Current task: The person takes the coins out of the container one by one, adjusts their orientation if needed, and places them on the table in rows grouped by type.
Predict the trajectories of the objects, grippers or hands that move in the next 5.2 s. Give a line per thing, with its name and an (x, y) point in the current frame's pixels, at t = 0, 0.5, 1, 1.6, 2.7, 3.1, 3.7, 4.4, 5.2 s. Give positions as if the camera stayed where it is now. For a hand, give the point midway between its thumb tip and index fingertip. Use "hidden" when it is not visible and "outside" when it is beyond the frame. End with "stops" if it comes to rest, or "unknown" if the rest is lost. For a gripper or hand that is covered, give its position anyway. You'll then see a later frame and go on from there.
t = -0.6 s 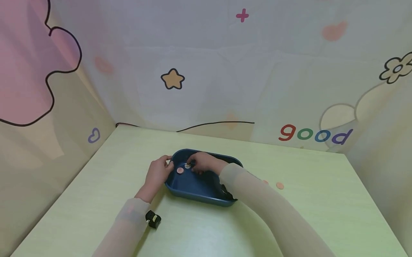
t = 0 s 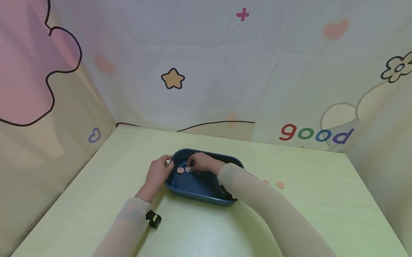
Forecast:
gold coin: (189, 169) (189, 171) (190, 173) (191, 162) (230, 162) (249, 168) (280, 185) (301, 200) (305, 206)
right hand: (193, 166) (193, 168) (195, 168) (196, 157) (232, 158) (250, 164) (279, 180) (298, 192) (302, 198)

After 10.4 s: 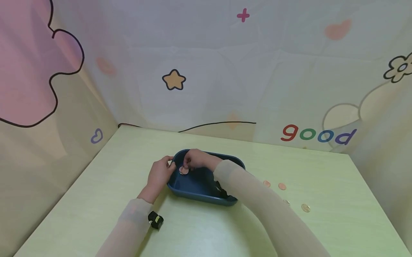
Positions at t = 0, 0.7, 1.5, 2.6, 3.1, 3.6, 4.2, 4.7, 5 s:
copper coin: (184, 170) (188, 161) (224, 161) (293, 177) (299, 185) (302, 190) stops
right hand: (190, 165) (193, 157) (226, 156) (291, 173) (298, 180) (301, 184) (300, 185) (300, 184) (297, 178)

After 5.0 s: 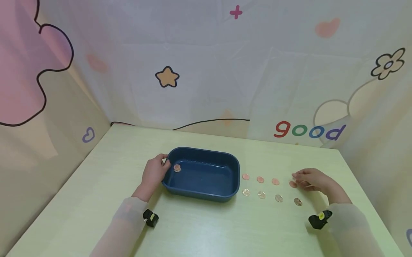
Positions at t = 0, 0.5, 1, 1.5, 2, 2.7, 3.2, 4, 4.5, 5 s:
right hand: (290, 173) (271, 150) (237, 144) (204, 151) (187, 160) (183, 161) (181, 164) (181, 166) (183, 166) (184, 162)

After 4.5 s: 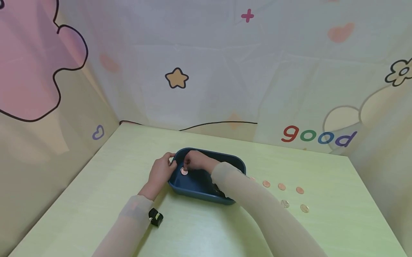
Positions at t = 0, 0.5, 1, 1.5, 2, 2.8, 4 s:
copper coin: (184, 171) (184, 168) (189, 160) (212, 166) (235, 174) (282, 180) (320, 193)
right hand: (189, 167) (190, 163) (194, 157) (216, 162) (238, 169) (281, 176) (317, 186)

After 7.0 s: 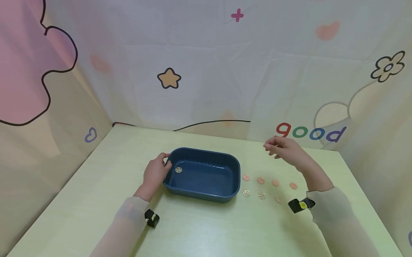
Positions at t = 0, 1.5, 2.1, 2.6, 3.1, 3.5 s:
right hand: (262, 146) (187, 164) (183, 166) (183, 168) (184, 166) (184, 160)

